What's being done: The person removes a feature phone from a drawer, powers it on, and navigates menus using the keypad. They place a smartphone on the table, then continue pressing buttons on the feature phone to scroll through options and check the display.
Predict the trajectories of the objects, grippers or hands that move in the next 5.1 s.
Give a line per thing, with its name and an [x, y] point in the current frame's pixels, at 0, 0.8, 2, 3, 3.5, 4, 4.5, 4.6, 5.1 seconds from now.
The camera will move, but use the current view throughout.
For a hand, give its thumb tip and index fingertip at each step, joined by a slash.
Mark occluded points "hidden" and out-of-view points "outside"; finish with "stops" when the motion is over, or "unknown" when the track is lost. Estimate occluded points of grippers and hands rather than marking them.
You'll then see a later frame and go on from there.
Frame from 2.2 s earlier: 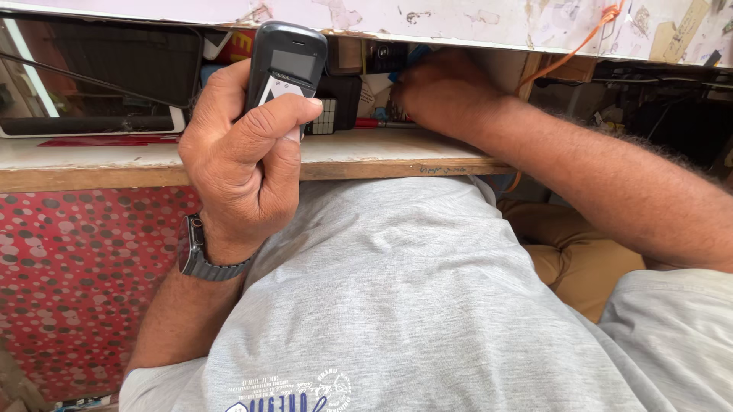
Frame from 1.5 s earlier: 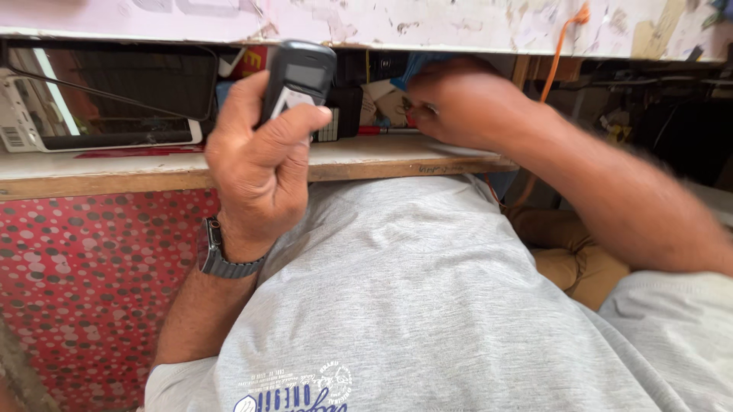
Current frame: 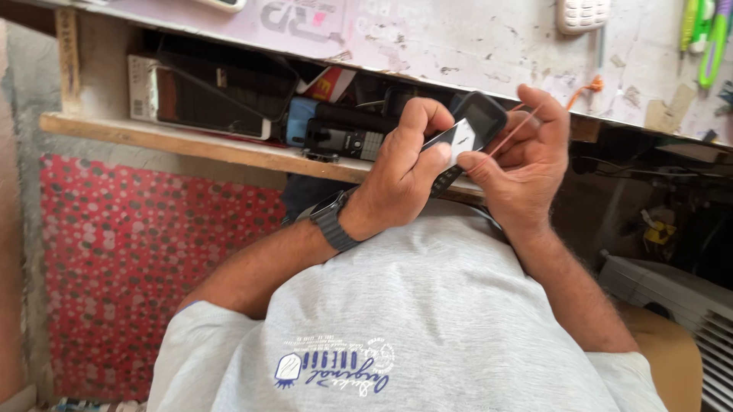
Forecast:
black feature phone with battery: [464, 137] [451, 79] [445, 149] hidden hidden hidden hidden hidden hidden
red rubber band: [512, 129] [459, 150] [436, 163] hidden hidden hidden hidden hidden hidden
wooden drawer: [261, 140] [261, 140] [261, 140] [299, 114] hidden hidden hidden hidden hidden
cream and pink keypad phone with black screen: [583, 11] [583, 11] [583, 11] [583, 11] [583, 11] outside outside outside outside
left hand: [442, 147]/[446, 125] [435, 109]/[418, 52] [430, 131]/[427, 127] [375, 139]/[330, 99] [390, 94]/[349, 39] [470, 29]/outside outside outside outside
right hand: [459, 152]/[521, 92] [477, 256]/[497, 245] [460, 271]/[439, 187] [562, 61]/[605, 11] [635, 11]/outside outside outside outside outside

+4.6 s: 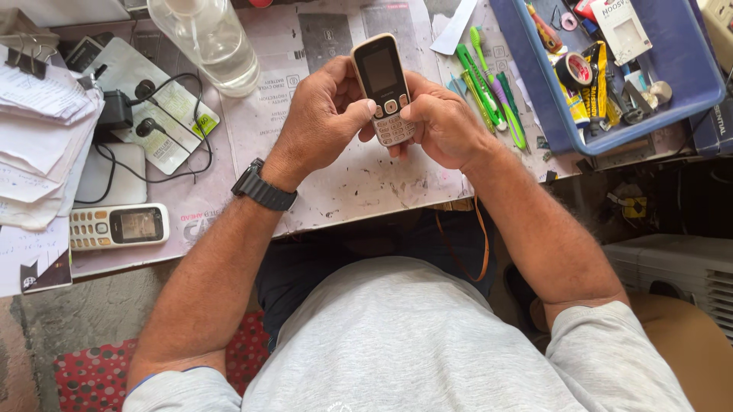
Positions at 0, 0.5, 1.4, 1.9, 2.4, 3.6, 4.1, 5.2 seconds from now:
cream and pink keypad phone with black screen: [384, 89] [380, 91] [377, 86] [376, 76] stops
left hand: [365, 105]/[374, 73] [366, 116]/[371, 69] [370, 116]/[372, 76] [366, 108]/[361, 55] [367, 106]/[362, 47] [371, 119]/[366, 44] [370, 113]/[366, 49] [369, 114]/[364, 51]
right hand: [411, 112]/[370, 87] [406, 124]/[371, 93] [401, 142]/[377, 98] [397, 149]/[376, 83] [402, 150]/[378, 86] [403, 131]/[378, 92] [401, 128]/[378, 94] [403, 137]/[379, 90]

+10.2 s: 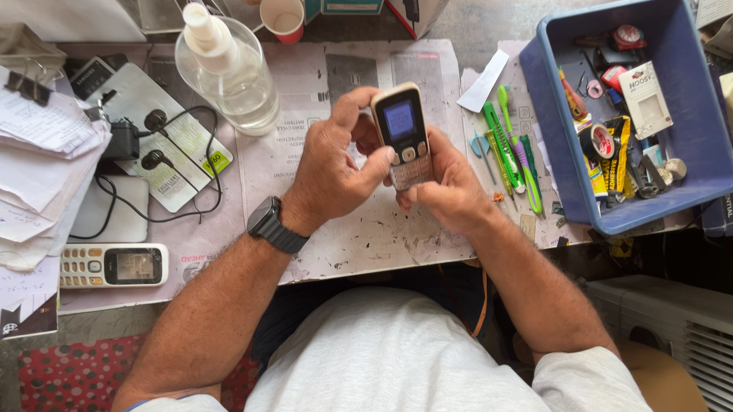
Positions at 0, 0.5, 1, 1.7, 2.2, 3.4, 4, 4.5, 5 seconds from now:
left hand: [386, 151]/[384, 95] [386, 139]/[376, 94] [394, 144]/[383, 90] [387, 145]/[379, 91] [384, 144]/[385, 93] [389, 153]/[391, 92] [399, 157]/[396, 94] [398, 161]/[394, 96] [380, 148]/[378, 96]
right hand: [416, 193]/[396, 132] [409, 184]/[394, 131] [414, 179]/[400, 137] [411, 179]/[395, 137] [413, 176]/[395, 135] [409, 175]/[396, 133] [408, 180]/[397, 132] [413, 184]/[396, 129] [425, 194]/[390, 132]

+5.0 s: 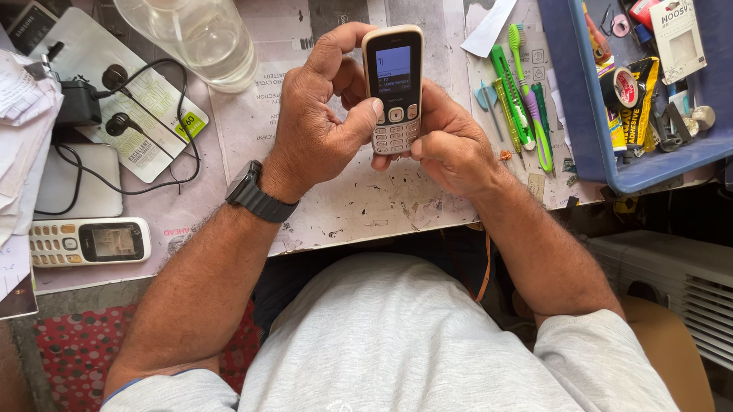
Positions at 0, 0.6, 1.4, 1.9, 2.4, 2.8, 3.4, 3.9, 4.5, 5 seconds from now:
left hand: [374, 103]/[370, 40] [377, 108]/[369, 42] [387, 114]/[378, 42] [385, 122]/[373, 21] [384, 121]/[372, 22] [383, 120]/[373, 23] [378, 109]/[374, 25] stops
right hand: [424, 154]/[386, 84] [424, 153]/[388, 82] [416, 147]/[392, 79] [415, 147]/[388, 82] [416, 147]/[388, 82] [414, 140]/[389, 80] [405, 121]/[387, 83] stops

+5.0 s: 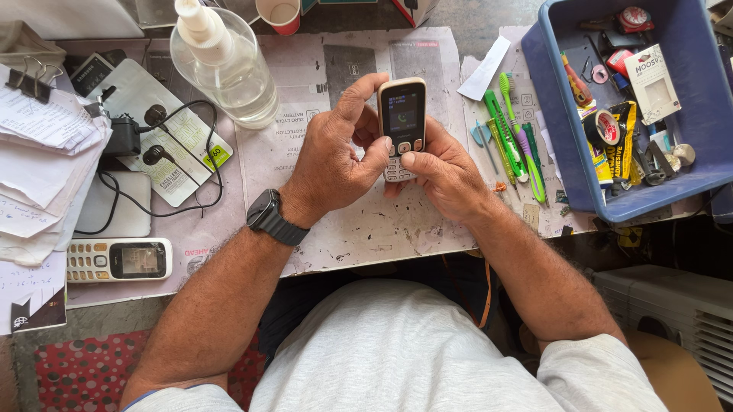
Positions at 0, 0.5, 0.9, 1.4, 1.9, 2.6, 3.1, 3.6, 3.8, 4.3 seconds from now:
left hand: [384, 143]/[385, 72] [384, 144]/[385, 72] [384, 143]/[385, 73] [387, 130]/[384, 78] [376, 130]/[395, 89] [391, 138]/[398, 96] [389, 139]/[395, 97] stops
right hand: [408, 155]/[391, 121] [411, 156]/[393, 120] [410, 156]/[392, 121] [422, 153]/[401, 118] [437, 146]/[407, 104] [436, 142]/[401, 112] [431, 140]/[399, 115] stops

